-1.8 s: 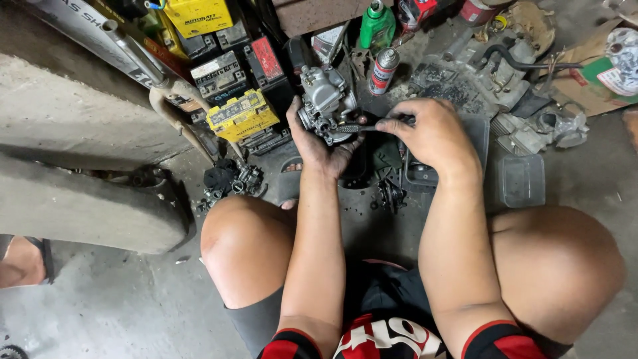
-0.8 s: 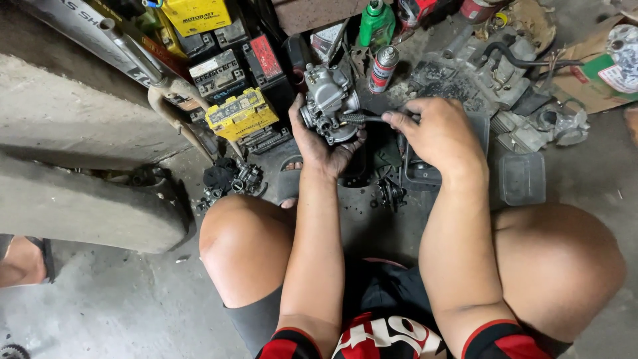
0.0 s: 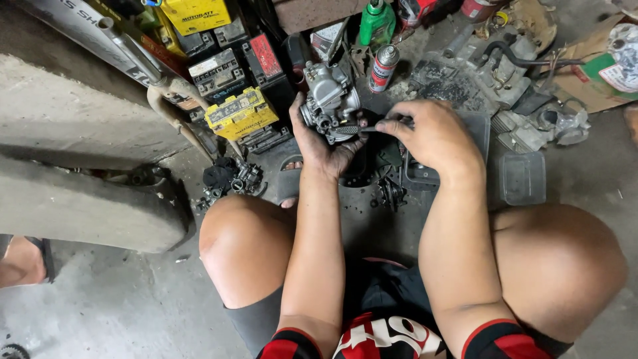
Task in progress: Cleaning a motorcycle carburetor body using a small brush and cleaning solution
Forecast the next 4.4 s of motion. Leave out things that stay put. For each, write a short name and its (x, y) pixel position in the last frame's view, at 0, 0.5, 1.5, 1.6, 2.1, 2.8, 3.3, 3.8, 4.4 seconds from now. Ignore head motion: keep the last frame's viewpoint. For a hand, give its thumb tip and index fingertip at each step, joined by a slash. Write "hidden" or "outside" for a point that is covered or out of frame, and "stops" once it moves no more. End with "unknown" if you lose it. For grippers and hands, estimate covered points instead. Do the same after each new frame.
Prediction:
silver motorcycle carburetor body: (328, 101) (325, 99) (330, 100) (327, 100) (325, 100) (324, 99) (316, 99) (315, 101) (307, 107)
small dark toothbrush: (370, 129) (380, 121) (378, 118) (381, 120) (377, 126) (377, 125) (375, 126) (371, 127) (367, 116)
left hand: (301, 90)/(343, 95) (294, 90)/(337, 95) (296, 88)/(341, 96) (296, 89)/(339, 96) (297, 90)/(339, 96) (292, 89)/(335, 94) (287, 93)/(341, 98) (286, 96)/(342, 92) (286, 99)/(327, 84)
right hand: (384, 118)/(389, 119) (395, 115)/(401, 112) (391, 114)/(393, 122) (395, 116)/(398, 122) (391, 119)/(397, 121) (392, 119)/(400, 116) (387, 120)/(393, 121) (377, 116)/(385, 120) (372, 110)/(375, 125)

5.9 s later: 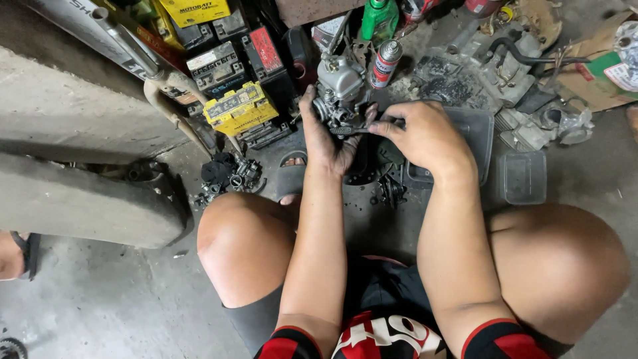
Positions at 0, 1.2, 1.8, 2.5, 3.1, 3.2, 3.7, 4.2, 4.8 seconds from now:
silver motorcycle carburetor body: (340, 95) (340, 101) (338, 97) (339, 97) (341, 97) (341, 98) (339, 96) (343, 98) (364, 92)
small dark toothbrush: (365, 130) (386, 115) (375, 119) (376, 114) (381, 116) (383, 113) (378, 115) (418, 72) (422, 68)
left hand: (311, 79)/(346, 80) (314, 88)/(337, 96) (308, 86)/(339, 91) (308, 84)/(342, 92) (312, 85)/(345, 95) (313, 83)/(343, 94) (314, 77)/(330, 93) (326, 90)/(318, 111) (326, 81)/(323, 101)
right hand: (373, 123)/(381, 125) (400, 109)/(406, 114) (380, 110)/(389, 118) (383, 109)/(391, 113) (393, 109)/(402, 115) (389, 107)/(398, 115) (389, 110)/(397, 115) (385, 96)/(397, 94) (406, 81)/(404, 105)

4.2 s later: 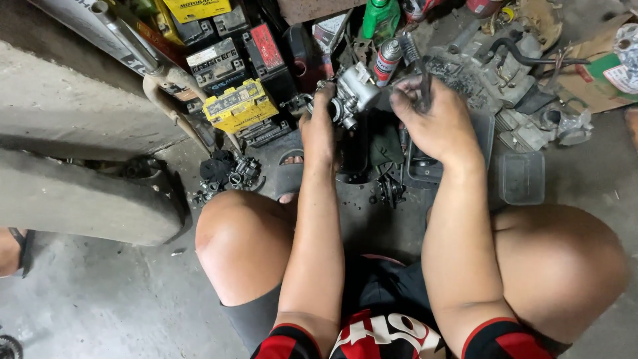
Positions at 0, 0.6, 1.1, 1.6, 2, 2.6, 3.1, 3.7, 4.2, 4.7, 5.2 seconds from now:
silver motorcycle carburetor body: (345, 97) (365, 91) (334, 77) (316, 102) (312, 101) (328, 105) (329, 103) (342, 108) (344, 105) (347, 109) (345, 101)
small dark toothbrush: (421, 72) (424, 68) (397, 76) hidden hidden hidden (406, 73) (379, 103) (392, 97) (391, 111) (385, 121)
left hand: (328, 89)/(319, 110) (328, 80)/(325, 100) (297, 83)/(326, 71) (261, 94)/(312, 79) (260, 91)/(306, 76) (280, 79)/(328, 76) (288, 72)/(325, 79) (312, 71)/(330, 85) (315, 83)/(338, 97) (320, 87)/(339, 91) (326, 87)/(340, 84)
right hand: (387, 95)/(399, 94) (408, 81)/(405, 105) (374, 87)/(369, 104) (377, 110)/(378, 124) (377, 119)/(372, 116) (372, 129)/(377, 127) (416, 89)/(409, 91) (395, 103)/(389, 102) (407, 100)/(400, 97) (403, 112)/(398, 110) (398, 120)/(390, 117)

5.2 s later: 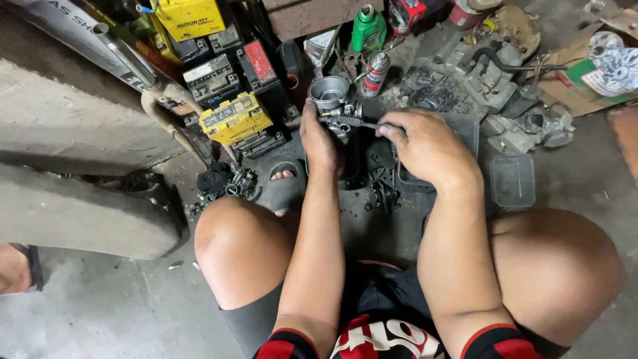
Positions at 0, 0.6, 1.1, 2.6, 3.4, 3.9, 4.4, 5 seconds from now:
silver motorcycle carburetor body: (334, 107) (328, 94) (322, 96) (333, 105) (328, 101) (322, 101) (318, 104) (316, 104)
small dark toothbrush: (372, 125) (379, 112) (376, 114) (385, 115) (383, 116) (378, 115) (375, 108) (368, 112)
left hand: (315, 94)/(328, 91) (305, 98)/(298, 84) (299, 104)/(287, 92) (310, 101)/(313, 96) (306, 101)/(312, 98) (297, 100)/(300, 97) (290, 91)/(310, 90) (287, 88)/(311, 86)
right hand: (384, 123)/(377, 121) (391, 115)/(384, 119) (385, 113)/(377, 113) (401, 115)/(395, 116) (393, 117)/(386, 117) (388, 116)/(382, 116) (385, 110)/(377, 113) (378, 113)/(370, 114)

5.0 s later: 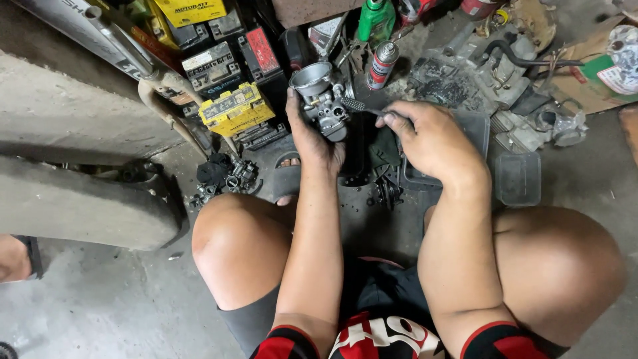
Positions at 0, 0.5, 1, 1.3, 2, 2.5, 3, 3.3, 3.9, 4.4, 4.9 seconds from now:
silver motorcycle carburetor body: (321, 101) (320, 102) (320, 102) (321, 102) (322, 102) (324, 108) (315, 110) (311, 108) (313, 111) stops
small dark toothbrush: (376, 112) (376, 115) (382, 111) (382, 110) (384, 106) (388, 107) (376, 111) (376, 111) (371, 116) stops
left hand: (292, 84)/(316, 81) (289, 79)/(317, 78) (290, 83)/(319, 83) (292, 79)/(316, 84) (293, 88)/(314, 88) (285, 83)/(318, 77) (279, 89)/(314, 79) (279, 91)/(314, 80) (289, 97)/(323, 87) (285, 99)/(323, 86) (287, 96)/(327, 92)
right hand: (386, 113)/(378, 114) (387, 116)/(381, 117) (394, 111)/(388, 112) (392, 112)/(385, 114) (397, 109)/(390, 112) (402, 109)/(393, 113) (391, 116)/(380, 120) (390, 114)/(380, 119) (379, 114)/(371, 119) (381, 114)/(376, 114) (383, 113)/(380, 114)

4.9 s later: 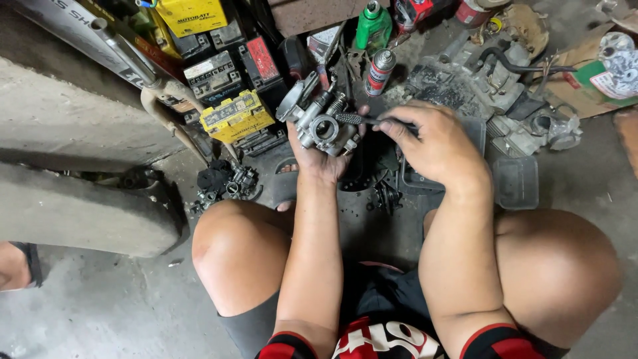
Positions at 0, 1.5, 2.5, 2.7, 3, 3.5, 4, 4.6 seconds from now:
silver motorcycle carburetor body: (317, 116) (326, 121) (331, 117) (334, 117) (333, 117) (335, 118) (337, 119) (326, 118)
small dark toothbrush: (372, 122) (381, 120) (389, 113) (385, 118) (387, 117) (393, 113) (393, 116) (383, 113)
left hand: (287, 102)/(327, 98) (297, 101)/(329, 103) (301, 96)/(329, 103) (305, 94)/(332, 103) (303, 96)/(328, 102) (306, 102)/(322, 111) (305, 107)/(323, 102) (305, 101)/(334, 105)
right hand: (382, 118)/(379, 119) (391, 120)/(388, 121) (402, 119)/(397, 121) (398, 124)/(390, 127) (401, 124)/(395, 125) (408, 120)/(405, 120) (409, 121)/(404, 119) (389, 115)/(385, 115)

